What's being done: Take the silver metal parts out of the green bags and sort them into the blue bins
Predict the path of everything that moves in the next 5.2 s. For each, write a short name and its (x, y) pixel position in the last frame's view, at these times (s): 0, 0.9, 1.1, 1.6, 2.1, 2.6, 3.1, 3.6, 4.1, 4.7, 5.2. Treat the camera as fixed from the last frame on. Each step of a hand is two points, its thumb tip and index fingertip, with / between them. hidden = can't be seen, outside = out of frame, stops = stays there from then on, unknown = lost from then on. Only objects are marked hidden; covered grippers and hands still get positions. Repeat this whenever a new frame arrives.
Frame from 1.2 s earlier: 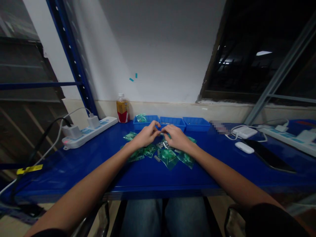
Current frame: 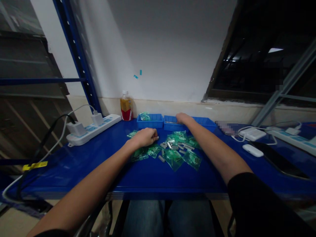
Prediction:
small silver metal part: hidden (168, 132) (170, 132) (168, 130) (168, 130) (175, 121) hidden hidden hidden hidden hidden
small silver metal part: hidden hidden hidden hidden hidden hidden hidden (157, 134) (168, 133) (168, 133) (179, 113)
left hand: (157, 138)/(156, 138) (168, 136)/(169, 132) (168, 133)/(167, 134) (169, 133)/(170, 128) (168, 130)/(166, 133) (147, 141)/(148, 141) (144, 138)/(144, 138) (157, 134)/(157, 134) (167, 130)/(165, 132) (168, 132)/(167, 135) (153, 140)/(152, 139)
right hand: (177, 125)/(176, 121) (170, 134)/(168, 134) (170, 134)/(168, 130) (171, 134)/(168, 131) (170, 133)/(169, 132) (176, 121)/(176, 121) (173, 123)/(171, 122) (170, 117)/(171, 120) (169, 135)/(168, 133) (169, 136)/(168, 133) (182, 114)/(180, 114)

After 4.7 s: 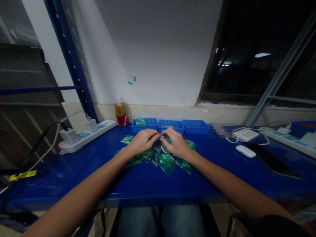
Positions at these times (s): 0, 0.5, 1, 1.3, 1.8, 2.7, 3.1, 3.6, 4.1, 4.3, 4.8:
small silver metal part: (161, 136) (173, 117) hidden hidden hidden hidden hidden hidden hidden hidden hidden
small silver metal part: hidden (147, 143) (149, 140) (152, 134) (156, 138) (163, 127) (177, 124) hidden hidden hidden hidden
small silver metal part: hidden hidden hidden hidden hidden hidden hidden hidden hidden (146, 146) (159, 143)
left hand: (161, 136)/(160, 138) (147, 144)/(146, 143) (149, 141)/(148, 142) (154, 136)/(156, 134) (156, 132)/(157, 133) (151, 140)/(148, 142) (143, 143)/(140, 145) (145, 137)/(141, 134) (146, 131)/(146, 134) (146, 147)/(144, 145) (158, 142)/(157, 145)
right hand: (161, 139)/(161, 137) (176, 118)/(174, 117) (171, 122)/(171, 123) (183, 123)/(179, 123) (157, 143)/(156, 139) (166, 129)/(163, 127) (179, 126)/(179, 126) (173, 124)/(174, 122) (158, 147)/(157, 146) (158, 146)/(158, 145) (157, 146)/(157, 142)

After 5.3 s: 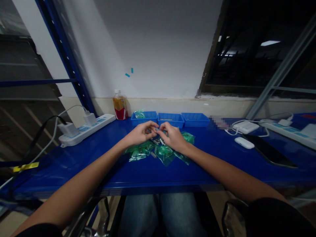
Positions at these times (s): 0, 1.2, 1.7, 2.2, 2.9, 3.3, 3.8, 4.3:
small silver metal part: (157, 129) (157, 128) (178, 119) hidden hidden hidden hidden hidden
small silver metal part: hidden hidden hidden hidden (158, 128) (159, 128) (178, 120) hidden
left hand: (157, 135)/(158, 129) (156, 129)/(157, 130) (152, 141)/(155, 140) (154, 135)/(155, 134) (157, 130)/(157, 128) (158, 129)/(157, 129) (155, 145)/(158, 144) (156, 142)/(154, 141)
right hand: (157, 133)/(158, 131) (160, 129)/(159, 128) (180, 119)/(180, 120) (177, 119)/(177, 120) (158, 130)/(158, 131) (158, 132)/(158, 129) (179, 120)/(179, 120) (179, 120)/(178, 123)

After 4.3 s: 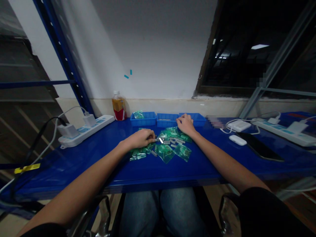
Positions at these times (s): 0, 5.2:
left hand: (155, 141)/(154, 141) (158, 130)/(156, 128)
right hand: (177, 119)/(176, 123) (165, 139)/(163, 132)

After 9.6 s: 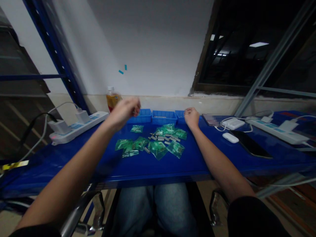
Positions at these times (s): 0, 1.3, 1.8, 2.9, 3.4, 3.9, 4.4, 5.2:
small silver metal part: hidden hidden hidden (152, 124) (154, 122) (171, 115) hidden hidden
small silver metal part: hidden hidden hidden hidden hidden hidden (152, 136) (154, 126)
right hand: (186, 111)/(186, 110) (155, 122)/(154, 122) (184, 117)/(184, 118) (154, 126)/(152, 127) (155, 124)/(153, 122) (171, 115)/(171, 117) (182, 115)/(182, 118) (155, 127)/(154, 127)

